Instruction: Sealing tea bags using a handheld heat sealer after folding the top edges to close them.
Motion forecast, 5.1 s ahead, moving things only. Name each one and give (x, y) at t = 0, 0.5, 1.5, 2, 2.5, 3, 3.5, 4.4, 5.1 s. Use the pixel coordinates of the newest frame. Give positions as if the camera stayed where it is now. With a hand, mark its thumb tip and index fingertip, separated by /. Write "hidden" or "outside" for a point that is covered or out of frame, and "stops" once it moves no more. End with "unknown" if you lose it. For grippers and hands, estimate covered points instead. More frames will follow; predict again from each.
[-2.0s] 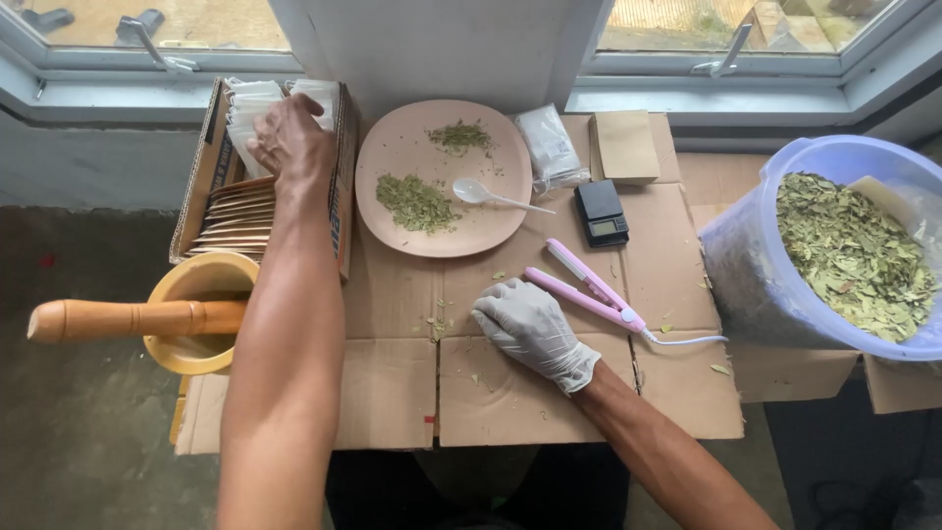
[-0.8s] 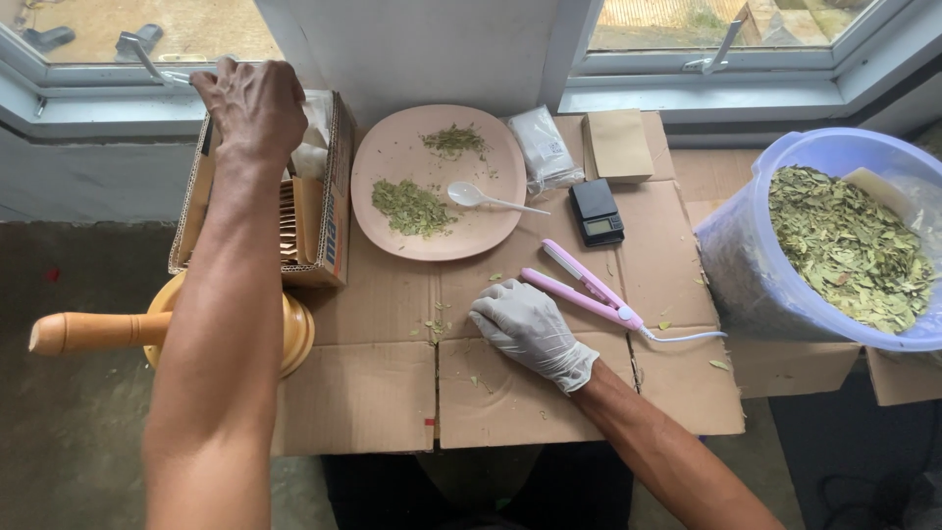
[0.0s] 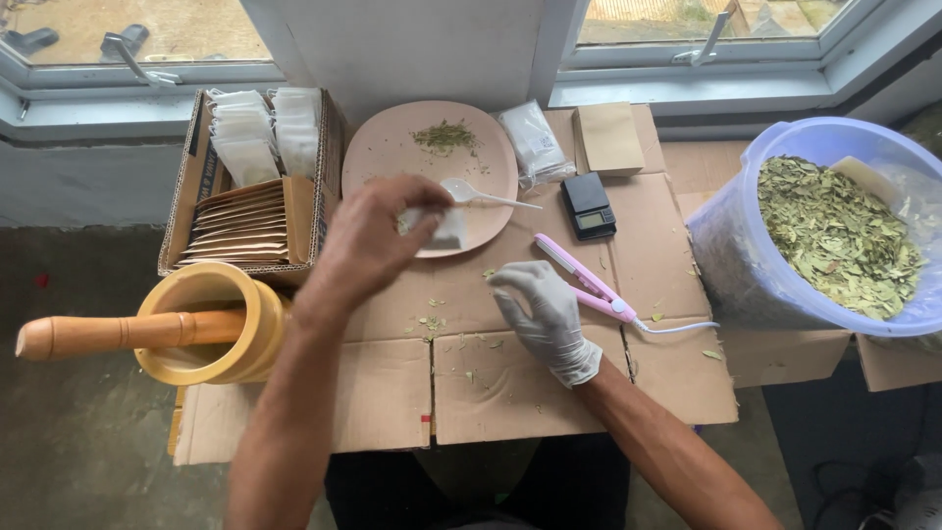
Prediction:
white tea bag: (439, 228) (481, 294) (473, 289) (468, 284) (476, 289) (476, 295) (477, 301) stops
pink handheld heat sealer: (583, 283) (583, 283) (583, 283) (574, 282) (563, 296) (538, 303) stops
left hand: (434, 223)/(455, 201) (486, 295)/(493, 233) (469, 292)/(469, 286) (465, 290)/(465, 281) (473, 298)/(474, 288) (483, 308)/(484, 297) stops
right hand: (497, 289)/(488, 277) (494, 289)/(497, 279) (524, 280)/(538, 247) (568, 316)/(592, 275) (546, 328)/(560, 271) (533, 326)/(540, 292) (534, 323)/(543, 299) (532, 319)/(539, 299) (529, 318)/(534, 302)

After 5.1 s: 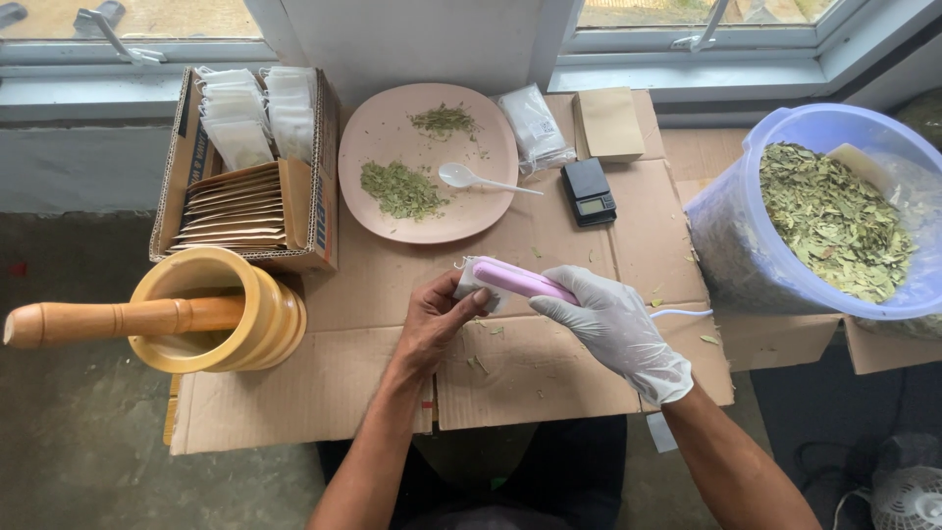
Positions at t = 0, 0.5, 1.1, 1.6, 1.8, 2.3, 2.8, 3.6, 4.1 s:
white tea bag: (475, 286) (477, 285) (476, 287) (474, 285) (475, 285) (475, 284) (475, 284) (473, 280) (459, 270)
pink handheld heat sealer: (534, 286) (533, 285) (534, 285) (531, 284) (532, 284) (531, 283) (531, 283) (536, 285) (577, 264)
left hand: (491, 293)/(489, 282) (493, 290)/(491, 280) (500, 284)/(498, 279) (502, 286)/(500, 276) (501, 288)/(499, 278) (503, 287)/(499, 278) (500, 287)/(497, 279) (498, 285)/(496, 276) (472, 271)/(471, 265)
right hand: (533, 302)/(537, 286) (531, 301)/(535, 285) (529, 300)/(533, 286) (527, 300)/(533, 286) (527, 299)/(532, 286) (526, 298)/(531, 286) (526, 299)/(530, 286) (531, 307)/(537, 279) (567, 296)/(579, 251)

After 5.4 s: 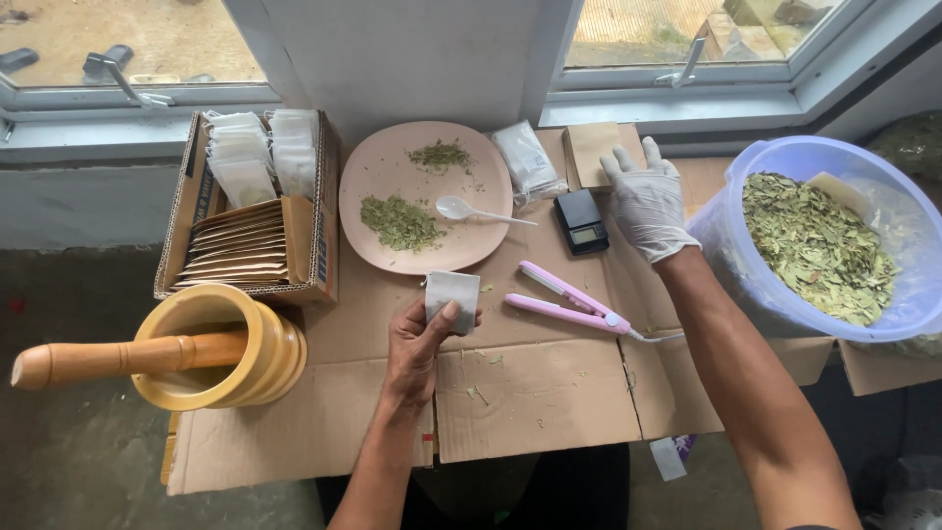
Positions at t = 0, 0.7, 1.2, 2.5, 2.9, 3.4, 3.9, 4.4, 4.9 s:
white tea bag: (452, 300) (452, 300) (468, 313) (481, 329) (482, 327) (526, 284) (539, 281) (523, 286) hidden
brown paper envelope: (596, 153) (615, 146) (576, 180) (497, 352) (493, 343) (478, 312) (489, 311) (485, 315) (473, 317)
left hand: (458, 303)/(461, 295) (458, 303)/(461, 296) (480, 327)/(481, 317) (506, 342)/(501, 337) (495, 338)/(495, 336) (477, 326)/(485, 315) (476, 319)/(474, 270) (472, 311)/(480, 274) (493, 343)/(484, 271)
right hand: (621, 194)/(606, 158) (626, 171)/(614, 164) (604, 169)/(594, 160) (490, 332)/(500, 314) (490, 334)/(490, 324) (535, 278)/(537, 270) (537, 273)/(518, 261) (501, 323)/(490, 304) (483, 315)/(480, 307)

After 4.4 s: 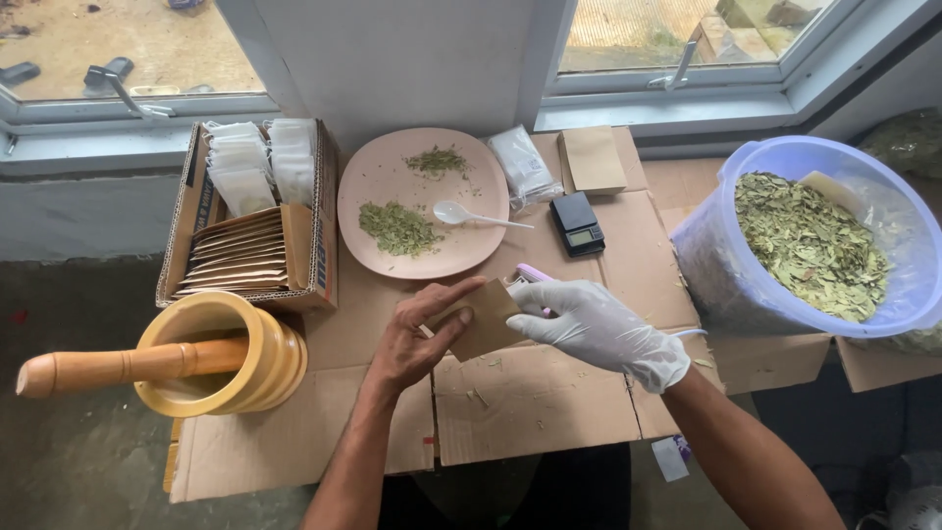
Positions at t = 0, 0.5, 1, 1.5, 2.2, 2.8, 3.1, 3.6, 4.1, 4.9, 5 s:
white tea bag: (521, 291) hidden hidden hidden hidden hidden hidden hidden hidden (508, 308) (520, 300)
brown paper envelope: (483, 319) (476, 321) (480, 325) (486, 330) (490, 334) (491, 338) (495, 336) (496, 347) (493, 343) (483, 334) (482, 331)
left hand: (472, 317)/(479, 280) (493, 348)/(483, 277) (492, 350)/(492, 292) (495, 359)/(492, 300) (494, 367)/(496, 306) (486, 375)/(497, 282) (482, 359)/(500, 284) (490, 371)/(509, 306) (484, 372)/(501, 307) (489, 362)/(473, 305) (489, 362)/(469, 303)
right hand: (500, 328)/(489, 309) (482, 320)/(479, 313) (473, 320)/(485, 320) (476, 323)/(489, 330) (498, 333)/(505, 330) (499, 340)/(499, 324) (509, 334)/(517, 332) (515, 333)/(514, 332) (507, 327)/(505, 323) (481, 316)/(490, 314) (496, 288)/(502, 290)

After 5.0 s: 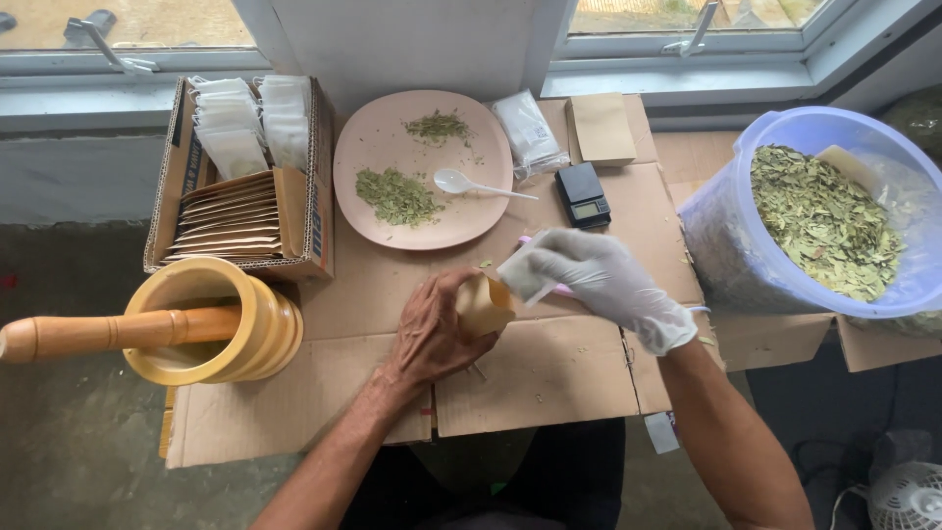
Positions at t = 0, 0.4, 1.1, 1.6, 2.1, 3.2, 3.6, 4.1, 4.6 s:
white tea bag: (527, 272) (534, 282) (507, 275) (499, 276) (492, 283) (487, 279) (478, 274) hidden hidden
brown paper envelope: (484, 303) (486, 307) (479, 303) (476, 302) (475, 300) (469, 297) (469, 297) (463, 292) (458, 291)
left hand: (491, 336)/(473, 275) (497, 334)/(472, 274) (494, 335)/(466, 273) (502, 333)/(464, 269) (498, 330)/(461, 268) (493, 321)/(449, 265) (492, 320)/(453, 265) (482, 310)/(445, 258) (480, 306)/(442, 256)
right hand: (503, 259)/(508, 261) (522, 253)/(524, 275) (494, 259)/(492, 278) (489, 269)/(480, 280) (501, 280)/(493, 283) (498, 282)/(487, 282) (488, 287)/(470, 277) (479, 279)/(476, 256) (468, 282)/(460, 271)

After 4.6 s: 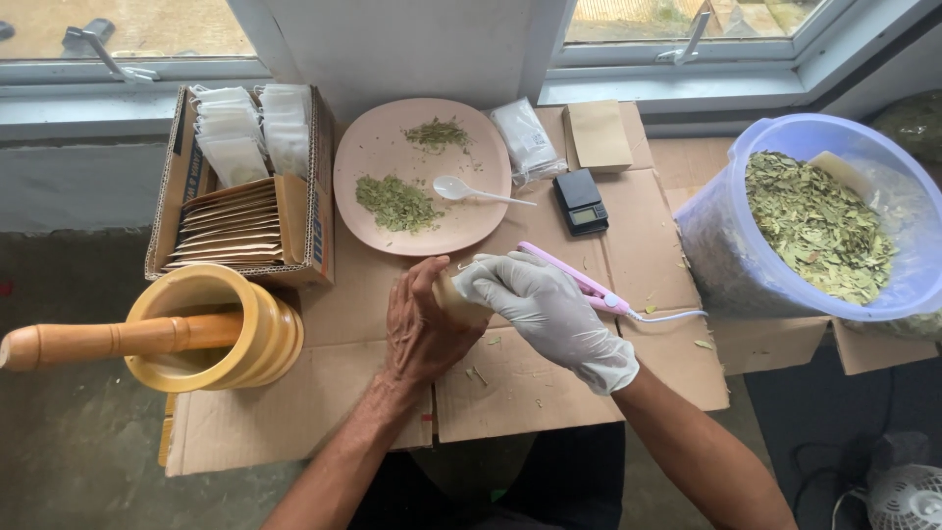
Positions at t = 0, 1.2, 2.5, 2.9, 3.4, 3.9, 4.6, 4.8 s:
brown paper envelope: (459, 296) (456, 295) (463, 302) (462, 296) (474, 301) (475, 308) (485, 302) (485, 301)
left hand: (481, 311)/(444, 262) (467, 305)/(447, 276) (474, 313)/(457, 278) (477, 314)/(458, 256) (468, 301)/(471, 293) (456, 301)/(469, 290) (466, 304)/(473, 288) (468, 308)/(474, 289)
right hand: (470, 287)/(462, 276) (442, 325)/(445, 314) (444, 330)/(445, 325) (479, 304)/(473, 302) (463, 312)/(465, 292) (488, 315)/(476, 301) (510, 304)/(490, 283) (522, 296)/(505, 276)

